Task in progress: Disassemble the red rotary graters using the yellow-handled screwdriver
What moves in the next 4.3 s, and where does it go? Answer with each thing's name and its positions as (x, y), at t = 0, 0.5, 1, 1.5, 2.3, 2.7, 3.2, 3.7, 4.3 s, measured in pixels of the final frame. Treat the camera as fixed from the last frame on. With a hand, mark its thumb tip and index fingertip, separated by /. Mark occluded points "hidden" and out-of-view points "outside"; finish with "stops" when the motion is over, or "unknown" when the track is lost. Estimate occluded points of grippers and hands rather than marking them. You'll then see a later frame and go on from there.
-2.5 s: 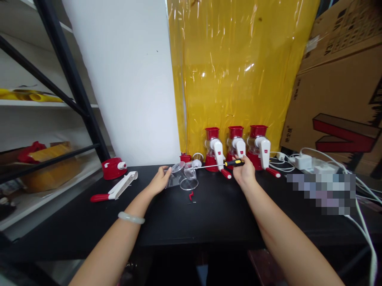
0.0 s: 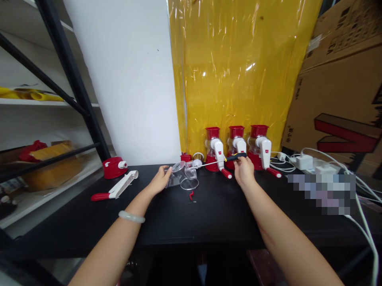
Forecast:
clear plastic grater housing: (181, 175) (181, 175) (182, 175) (182, 175) (182, 175) (181, 175) (182, 175) (180, 175) (171, 167)
left hand: (171, 168)/(169, 168) (171, 167)/(169, 168) (171, 168)/(169, 168) (171, 168)/(169, 168) (171, 168)/(169, 168) (171, 168)/(169, 168) (172, 168)/(169, 168) (179, 181)/(171, 170) (173, 169)/(165, 154)
right hand: (238, 158)/(242, 157) (238, 156)/(241, 154) (239, 155)/(242, 155) (238, 156)/(242, 154) (241, 152)/(244, 156) (239, 153)/(245, 157) (241, 151)/(243, 155) (240, 153)/(246, 158) (246, 154)/(249, 160)

